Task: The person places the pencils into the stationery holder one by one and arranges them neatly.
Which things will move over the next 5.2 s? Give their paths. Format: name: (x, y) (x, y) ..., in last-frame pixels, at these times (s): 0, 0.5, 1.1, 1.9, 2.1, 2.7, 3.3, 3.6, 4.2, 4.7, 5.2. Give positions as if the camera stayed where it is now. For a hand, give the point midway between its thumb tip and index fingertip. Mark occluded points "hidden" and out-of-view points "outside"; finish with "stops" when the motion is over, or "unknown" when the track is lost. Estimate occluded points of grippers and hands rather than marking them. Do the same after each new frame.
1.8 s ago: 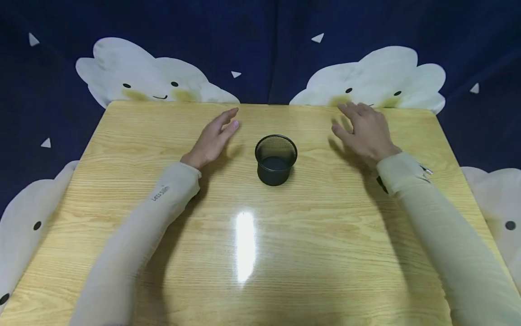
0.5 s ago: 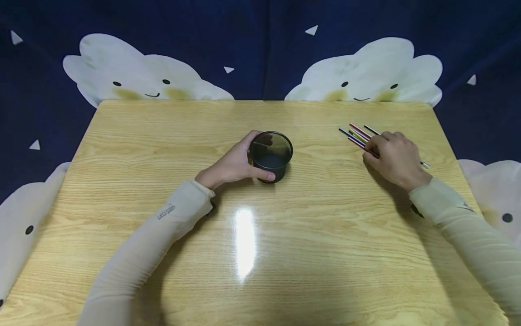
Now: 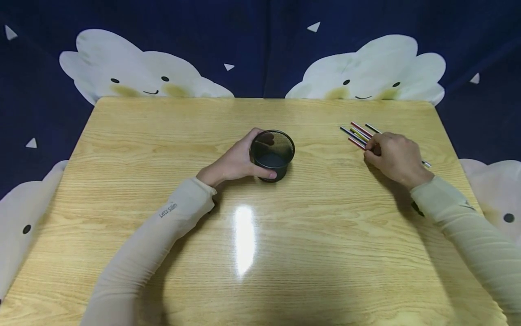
red pencil: (361, 147) (360, 147) (358, 147) (332, 142) (328, 127) (302, 107) (281, 117) (276, 123) (268, 135) (266, 139) (265, 140)
right hand: (369, 151) (368, 151) (364, 150) (332, 128) (334, 115) (311, 98) (288, 110) (282, 115) (270, 127) (267, 132) (265, 134)

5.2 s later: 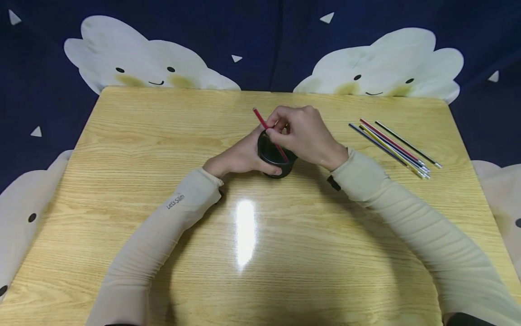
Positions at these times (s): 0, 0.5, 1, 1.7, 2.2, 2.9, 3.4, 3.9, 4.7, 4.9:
right hand: (272, 130) (268, 129) (266, 130) (290, 128) (308, 133) (321, 135) (335, 135) (346, 138) (370, 140) (375, 141)

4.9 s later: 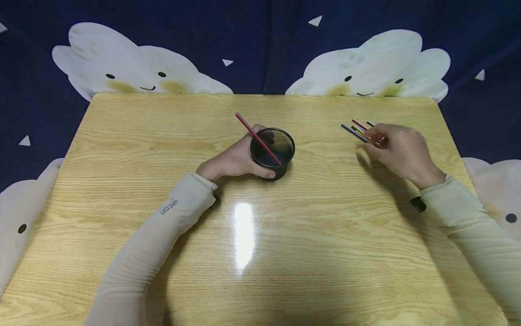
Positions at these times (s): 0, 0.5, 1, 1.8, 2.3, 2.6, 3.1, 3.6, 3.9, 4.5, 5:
dark blue pencil: (363, 139) (363, 139) (362, 140) (358, 139) (356, 141) (353, 144) (354, 142) (346, 145) (332, 142) (314, 124) (304, 111)
right hand: (367, 141) (367, 144) (368, 143) (366, 143) (365, 145) (363, 146) (362, 146) (346, 139) (334, 135) (322, 123) (311, 113)

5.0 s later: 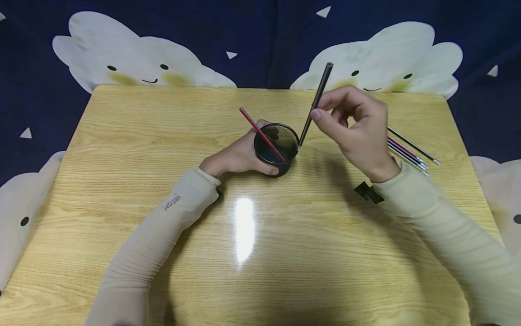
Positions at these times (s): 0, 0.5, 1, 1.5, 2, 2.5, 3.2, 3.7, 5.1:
dark blue pencil: (314, 107) (293, 109) (283, 119) (276, 125) (270, 130) (264, 132) stops
right hand: (319, 108) (298, 111) (287, 117) (278, 123) (273, 127) (270, 129) (294, 127) (333, 133) (369, 150)

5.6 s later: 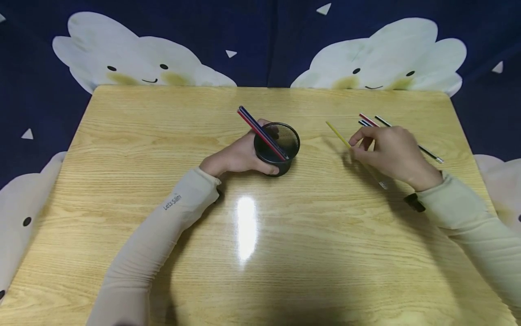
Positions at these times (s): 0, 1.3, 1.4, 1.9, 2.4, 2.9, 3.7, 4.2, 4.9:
yellow pencil: (351, 149) (315, 101) (310, 98) (288, 109) (272, 124) (264, 135) (259, 136) stops
right hand: (355, 147) (319, 106) (314, 104) (293, 111) (276, 124) (268, 134) (265, 139) (273, 135) (313, 140)

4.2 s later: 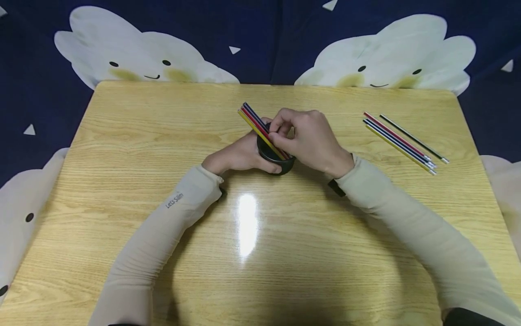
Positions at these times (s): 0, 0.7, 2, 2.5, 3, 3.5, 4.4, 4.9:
yellow pencil: (398, 150) (398, 150) (398, 150) (398, 150) (398, 150) (387, 141) (375, 145) (359, 150)
right hand: (277, 134) (317, 139) (366, 140) (387, 141) (395, 143) (393, 144) (378, 145) (358, 146)

